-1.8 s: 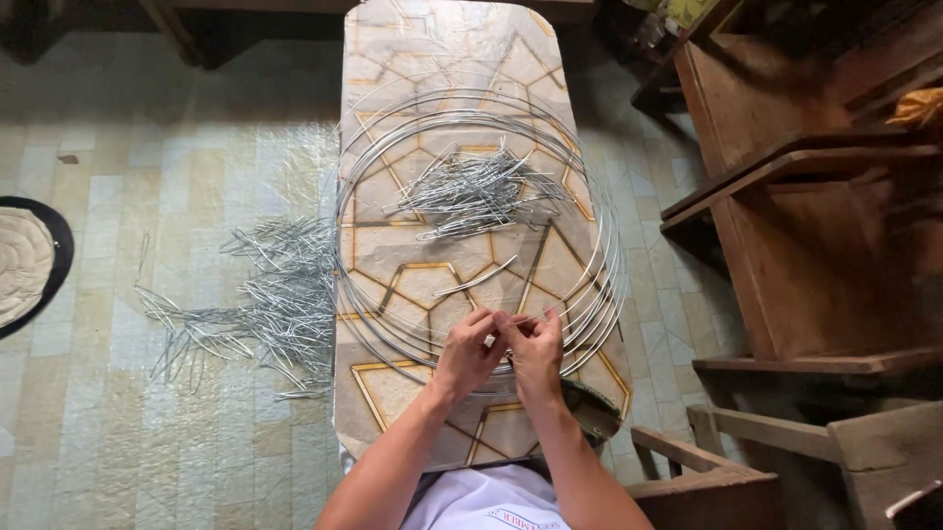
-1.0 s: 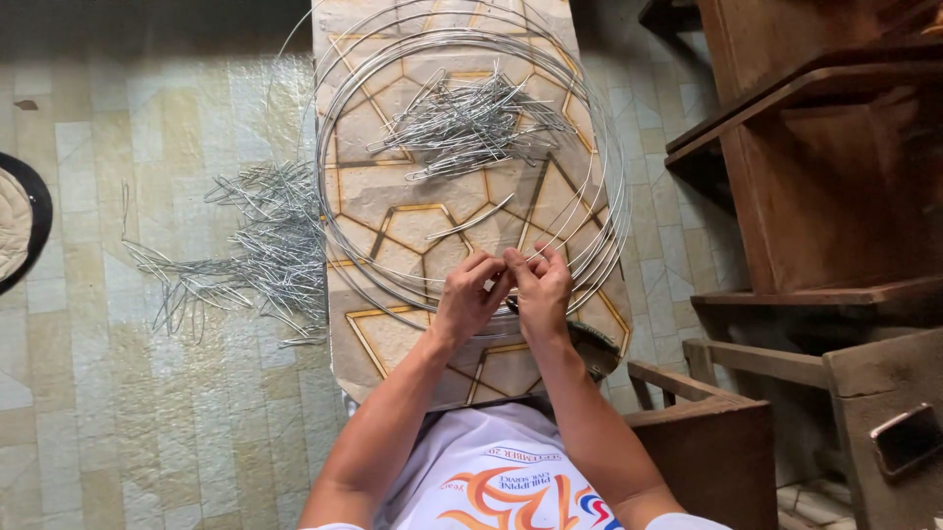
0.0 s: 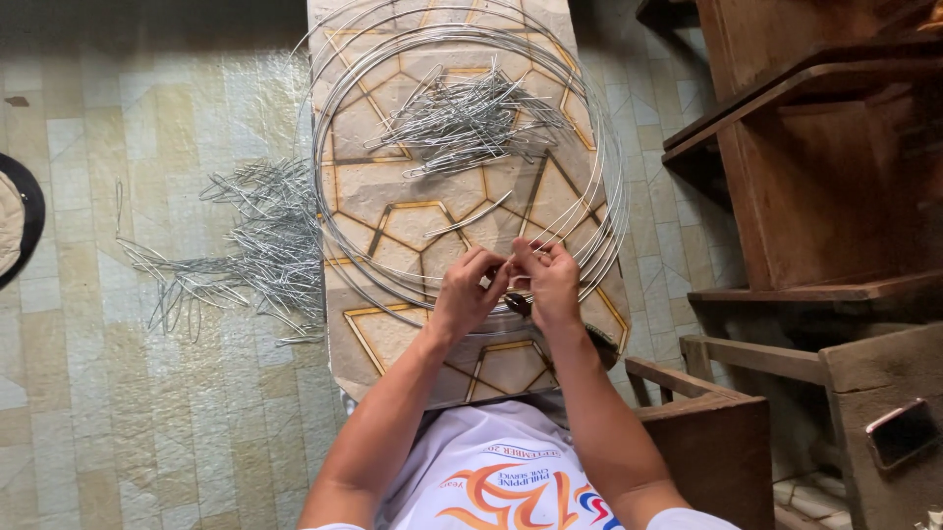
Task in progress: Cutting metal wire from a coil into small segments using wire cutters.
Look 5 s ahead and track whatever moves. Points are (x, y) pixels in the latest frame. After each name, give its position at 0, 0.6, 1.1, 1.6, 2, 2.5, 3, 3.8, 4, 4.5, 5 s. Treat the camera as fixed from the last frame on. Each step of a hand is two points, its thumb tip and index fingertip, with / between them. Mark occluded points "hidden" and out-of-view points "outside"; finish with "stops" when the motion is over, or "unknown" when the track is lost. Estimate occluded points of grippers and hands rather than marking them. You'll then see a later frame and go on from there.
green-handled wire cutters: (567, 331) (567, 331) (567, 331) (562, 329) (596, 274) (590, 246) stops
left hand: (511, 264)/(511, 267) (512, 254)/(521, 254) (535, 269)/(520, 260) (516, 253)/(498, 257) (513, 255)/(494, 262) (514, 272)/(496, 275) (515, 275)/(497, 276) (508, 272)/(491, 277) (511, 276)/(493, 279) (510, 273)/(490, 278) (505, 269)/(489, 277)
right hand: (519, 239)/(529, 246) (556, 220)/(557, 233) (552, 222)/(552, 229) (550, 361)/(571, 313) (587, 296)/(611, 269) (542, 256)/(545, 248) (508, 256)/(523, 250) (534, 237)/(521, 247) (537, 238)/(525, 254) (530, 239)/(528, 235) (550, 229)/(536, 245)

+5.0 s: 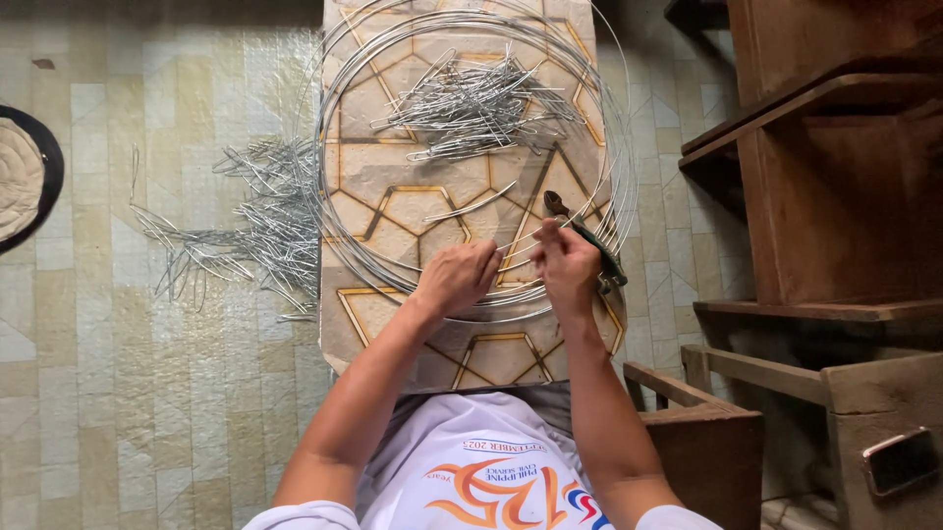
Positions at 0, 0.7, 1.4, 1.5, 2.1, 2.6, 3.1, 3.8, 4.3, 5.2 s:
left hand: (501, 258)/(484, 265) (515, 261)/(493, 265) (510, 265)/(496, 265) (509, 262)/(495, 262) (514, 261)/(511, 256) (515, 269)/(508, 266) (507, 270)/(508, 266) (495, 267)/(473, 269) (496, 270)/(492, 264) (504, 269)/(486, 271)

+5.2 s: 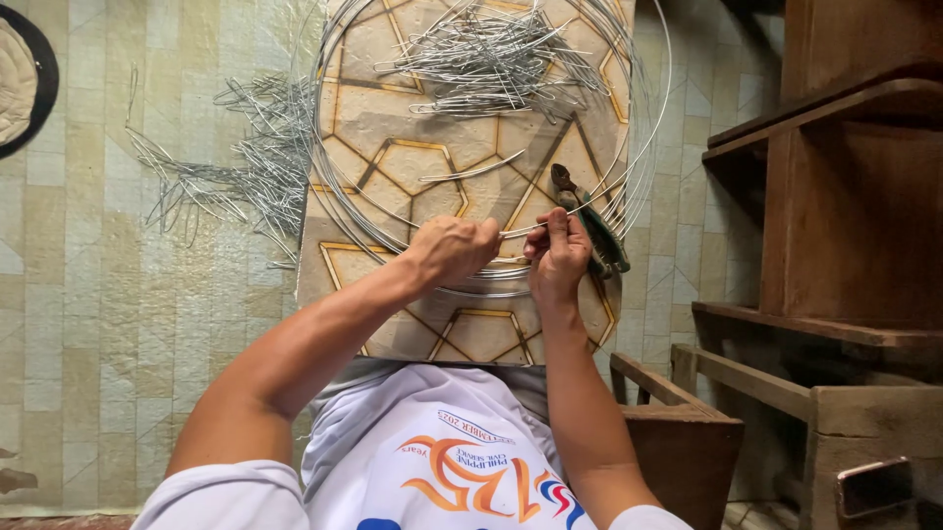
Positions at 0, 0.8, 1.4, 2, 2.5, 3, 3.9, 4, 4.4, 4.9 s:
coil of silver wire: (474, 130) (476, 131) (472, 130) (471, 127) (473, 129) (504, 146) (486, 157) stops
green-handled wire cutters: (592, 221) (592, 221) (592, 221) (617, 203) (674, 145) (676, 216) (591, 306) (586, 301) (584, 272) (581, 278)
left hand: (498, 246)/(479, 245) (508, 238)/(508, 234) (500, 237)/(499, 234) (503, 237)/(501, 238) (499, 243)/(496, 243) (472, 240)/(466, 239) (435, 225)/(435, 225) (437, 233)/(435, 231) (446, 255)/(443, 253) (488, 274)/(482, 263)
right hand: (561, 209)/(543, 219) (558, 210)/(538, 217) (651, 209)/(646, 210) (609, 216)/(627, 208) (627, 141)/(656, 152) (638, 241)/(655, 237) (564, 321)/(570, 302) (561, 318)/(566, 292) (561, 281)/(562, 252) (555, 297)/(560, 268)

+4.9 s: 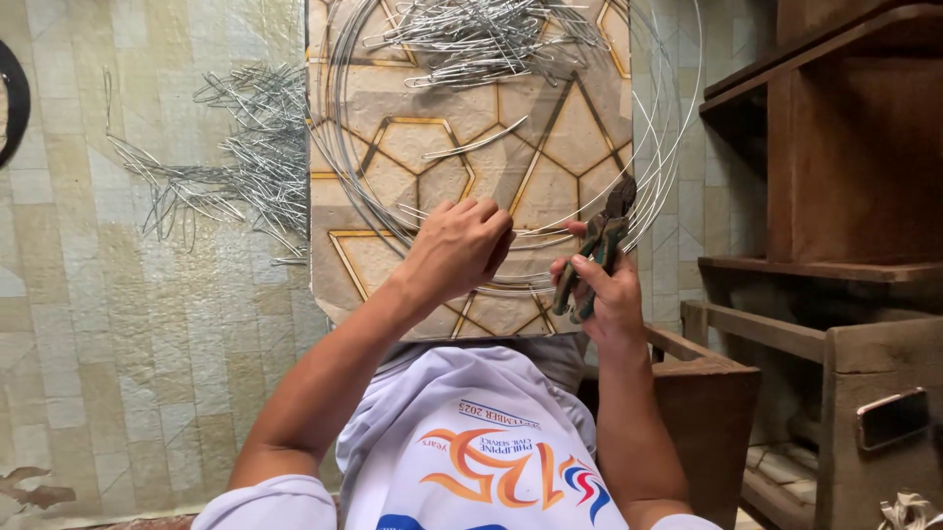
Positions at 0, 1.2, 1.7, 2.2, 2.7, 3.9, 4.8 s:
green-handled wire cutters: (600, 240) (537, 278) (536, 277) (542, 313) (548, 331) (574, 329) (514, 270)
left hand: (507, 245)/(499, 234) (508, 227)/(502, 222) (505, 229)/(495, 226) (503, 259)/(496, 258) (506, 287)/(501, 288) (530, 289)/(539, 279) (491, 230)/(496, 214)
right hand: (575, 262)/(577, 232) (519, 313)/(517, 287) (520, 304)/(520, 293) (533, 352)/(530, 303) (537, 363)/(536, 337) (541, 364)/(563, 360) (484, 299)/(501, 303)

